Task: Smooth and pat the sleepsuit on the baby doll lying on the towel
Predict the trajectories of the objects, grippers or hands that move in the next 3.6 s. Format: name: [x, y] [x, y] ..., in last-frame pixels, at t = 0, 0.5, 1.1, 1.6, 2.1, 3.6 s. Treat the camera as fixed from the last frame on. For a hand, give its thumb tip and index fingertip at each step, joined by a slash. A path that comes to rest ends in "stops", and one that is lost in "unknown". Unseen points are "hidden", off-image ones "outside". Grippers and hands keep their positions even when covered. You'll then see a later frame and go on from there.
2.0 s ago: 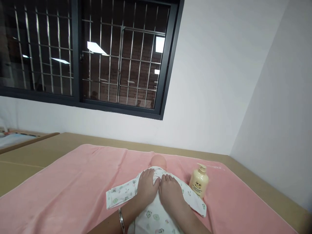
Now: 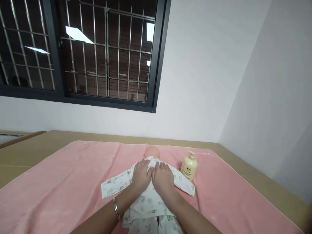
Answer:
baby doll in white printed sleepsuit: [151, 192] [151, 193] [152, 192] [151, 191] [151, 191] [166, 187]
right hand: [155, 167]/[157, 162] [155, 167]/[156, 167] [155, 168]/[156, 162] [155, 166]/[156, 158] [156, 166]/[155, 162] [179, 220]/[164, 202]

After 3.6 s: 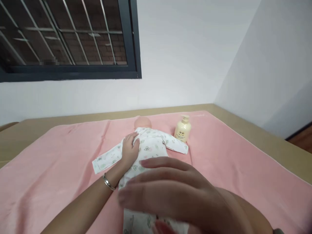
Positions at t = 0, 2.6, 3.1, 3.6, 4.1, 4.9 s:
left hand: [138, 139]/[139, 134] [179, 137]/[180, 132] [171, 116]/[173, 116] unknown
right hand: [150, 229]/[118, 209] [208, 217]/[187, 228] [188, 120]/[184, 115] [182, 120]/[184, 115] [184, 120]/[184, 114] [93, 190]/[73, 170]

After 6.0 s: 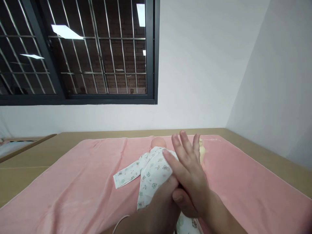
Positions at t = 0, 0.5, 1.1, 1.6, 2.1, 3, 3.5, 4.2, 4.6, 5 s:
baby doll in white printed sleepsuit: [156, 180] [156, 180] [155, 182] [156, 181] [159, 182] stops
left hand: [181, 160]/[187, 152] [159, 146]/[159, 141] [154, 152]/[154, 148] [152, 152]/[154, 148] [152, 152]/[154, 149] [154, 153]/[154, 150] [157, 155]/[159, 155] [158, 154]/[159, 153] [157, 155]/[156, 152] [156, 156]/[158, 154]
right hand: [168, 179]/[161, 147] [179, 143]/[175, 127] [160, 153]/[161, 148] [159, 155]/[161, 149] [158, 157]/[164, 149] [161, 155]/[165, 155] [162, 152]/[164, 154] [163, 156]/[165, 159] [162, 153]/[164, 154] [162, 153]/[165, 152]

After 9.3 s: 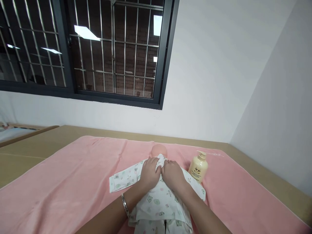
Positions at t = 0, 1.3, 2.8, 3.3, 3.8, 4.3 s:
right hand: [164, 165]/[163, 167] [164, 164]/[164, 166] [163, 163]/[163, 164] [164, 164]/[163, 165] [161, 163]/[161, 154] [161, 163]/[160, 154]

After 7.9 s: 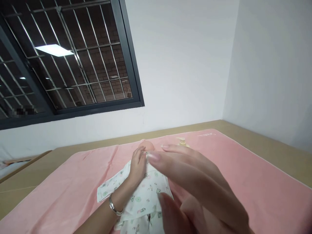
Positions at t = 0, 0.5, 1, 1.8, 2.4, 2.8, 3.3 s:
right hand: [167, 183]/[154, 154] [177, 137]/[175, 132] [175, 146]/[176, 142] [176, 137]/[175, 133] [102, 193]/[96, 168] [99, 200]/[93, 170] [105, 182]/[104, 150]

